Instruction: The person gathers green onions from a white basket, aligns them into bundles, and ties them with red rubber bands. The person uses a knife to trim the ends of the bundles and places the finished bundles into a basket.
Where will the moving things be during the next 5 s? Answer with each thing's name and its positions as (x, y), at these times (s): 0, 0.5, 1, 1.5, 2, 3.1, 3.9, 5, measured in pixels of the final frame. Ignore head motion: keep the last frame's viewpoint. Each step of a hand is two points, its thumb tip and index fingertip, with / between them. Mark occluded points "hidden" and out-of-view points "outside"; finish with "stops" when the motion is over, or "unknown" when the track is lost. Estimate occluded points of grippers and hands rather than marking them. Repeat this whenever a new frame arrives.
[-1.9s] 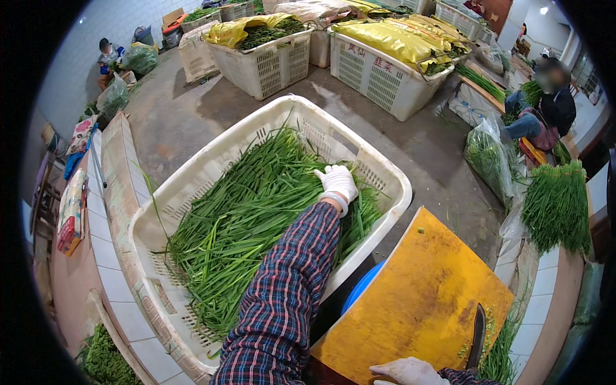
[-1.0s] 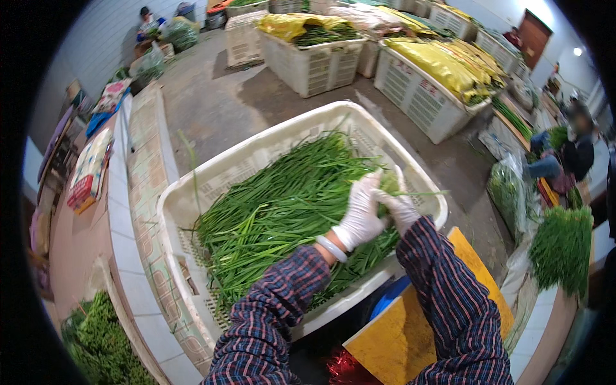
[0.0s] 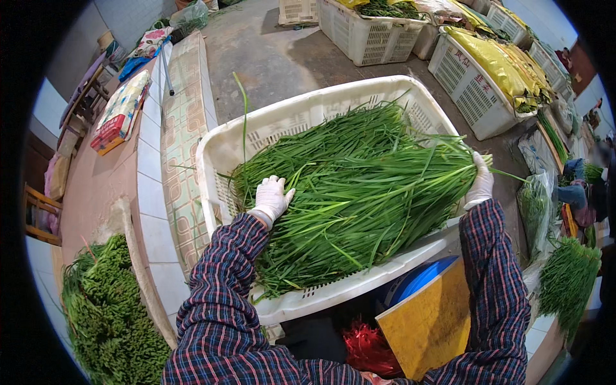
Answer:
bunch of green onions: (395, 197) (532, 146) (448, 361) (422, 373) outside (561, 357) (543, 368) hidden
left hand: (292, 191)/(283, 181) (429, 225)/(455, 235) (410, 366)/outside outside outside outside/(549, 362) (443, 147)/(443, 141) unknown
right hand: (475, 152)/(469, 152) (596, 112)/(589, 98) outside outside outside/(424, 372) (556, 353)/(560, 339) unknown

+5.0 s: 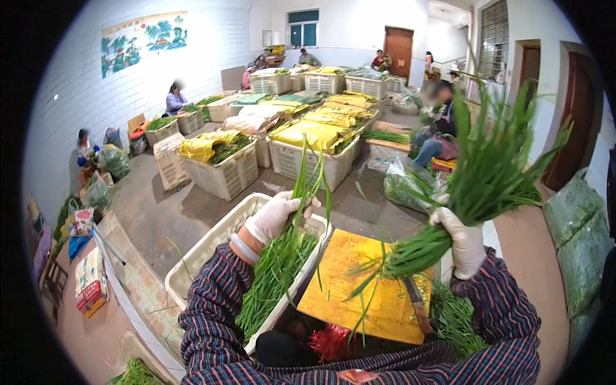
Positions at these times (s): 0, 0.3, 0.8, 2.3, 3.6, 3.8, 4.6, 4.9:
bunch of green onions: (462, 207) (470, 214) (446, 245) (357, 316) (411, 318) (423, 319) (428, 330) (431, 334)
few loose green onion stalks: (304, 188) (332, 217) (157, 188) hidden hidden hidden hidden hidden
left hand: (308, 197)/(316, 205) (321, 235)/(323, 231) (167, 204)/(172, 200) (351, 350)/(359, 346) (378, 359)/(383, 353) (390, 357)/(395, 351) (398, 365)/(403, 357) (399, 367)/(405, 359)
right hand: (438, 211)/(436, 201) (449, 225)/(450, 213) (443, 236)/(442, 227) (400, 328)/(420, 297) (458, 308)/(464, 295) (464, 306)/(463, 304) (474, 306)/(477, 301) (500, 308)/(505, 305)

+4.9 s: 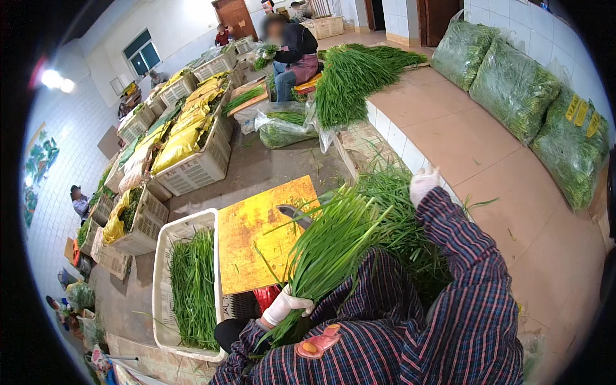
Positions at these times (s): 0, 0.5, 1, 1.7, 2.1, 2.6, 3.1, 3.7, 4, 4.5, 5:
bunch of green onions: (322, 255) (319, 251) (324, 257) (323, 268) (317, 256) (313, 263) (303, 258) (308, 263) (306, 252) (302, 255) (313, 249)
left hand: (313, 303)/(314, 292) (306, 303)/(309, 291) (310, 311)/(313, 297) (296, 316)/(304, 301) (295, 314)/(300, 295) (287, 319)/(294, 296) (278, 316)/(285, 307) (282, 315)/(287, 310) (282, 308)/(293, 299) (284, 305)/(298, 294) (292, 303)/(305, 293)
right hand: (404, 184)/(410, 178) (359, 213)/(354, 194) (348, 218)/(346, 209) (413, 208)/(425, 196) (361, 234)/(353, 212) (368, 230)/(370, 224) (397, 209)/(404, 199) (387, 196)/(393, 202) (382, 226)/(366, 236) (393, 219)/(396, 227) (349, 245)/(350, 236)

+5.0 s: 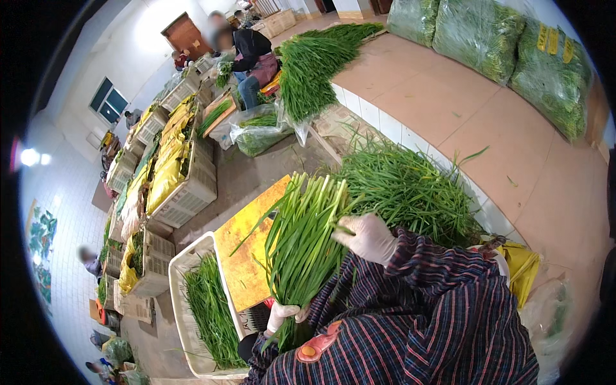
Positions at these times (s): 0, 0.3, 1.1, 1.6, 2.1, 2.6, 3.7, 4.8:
bunch of green onions: (303, 248) (294, 254) (317, 255) (325, 258) (326, 244) (340, 254) (338, 264) (337, 273)
left hand: (296, 307)/(308, 293) (290, 309)/(301, 299) (302, 313)/(306, 300) (315, 310)/(312, 276) (303, 293)/(317, 264) (307, 290)/(327, 267) (313, 295)/(332, 275) (307, 296)/(328, 278)
right hand: (331, 238)/(332, 228) (362, 180)/(366, 177) (355, 166)/(360, 160) (330, 205)/(343, 195) (377, 188)/(394, 170) (400, 189)/(401, 187) (367, 228)/(378, 214) (388, 236)/(390, 231)

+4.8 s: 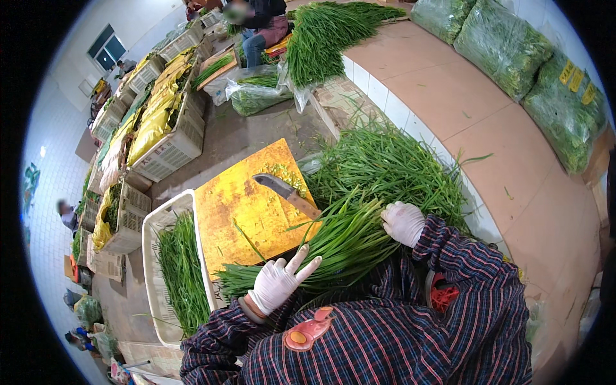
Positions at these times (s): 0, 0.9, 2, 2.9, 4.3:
left hand: (291, 273)/(317, 257) (287, 272)/(315, 260) (283, 277)/(309, 263) (281, 275)/(309, 261) (277, 281)/(298, 262)
right hand: (384, 222)/(386, 216) (368, 218)/(372, 213) (382, 236)/(387, 229) (377, 232)/(376, 229) (434, 174)/(436, 171)

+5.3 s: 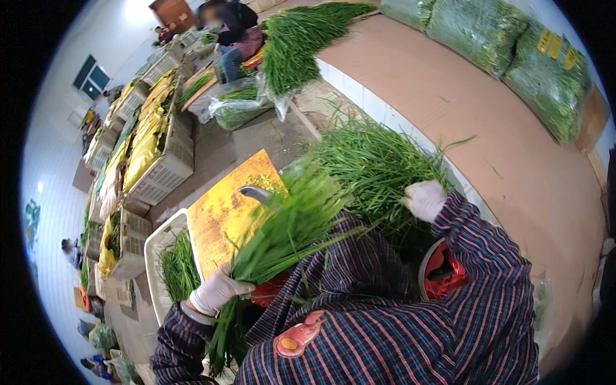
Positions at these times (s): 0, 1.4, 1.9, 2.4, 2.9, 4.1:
bunch of green onions: (274, 241) (324, 269) (285, 224) (272, 37) (225, 215) (252, 247)
left hand: (256, 291)/(259, 259) (297, 310)/(316, 314) (290, 293)/(302, 266) (272, 298)/(277, 239) (240, 257)/(248, 257) (295, 287)/(301, 275)
right hand: (403, 205)/(409, 204) (385, 233)/(351, 196) (313, 121)/(306, 124) outside (274, 292)/(265, 292) (269, 280)/(270, 270)

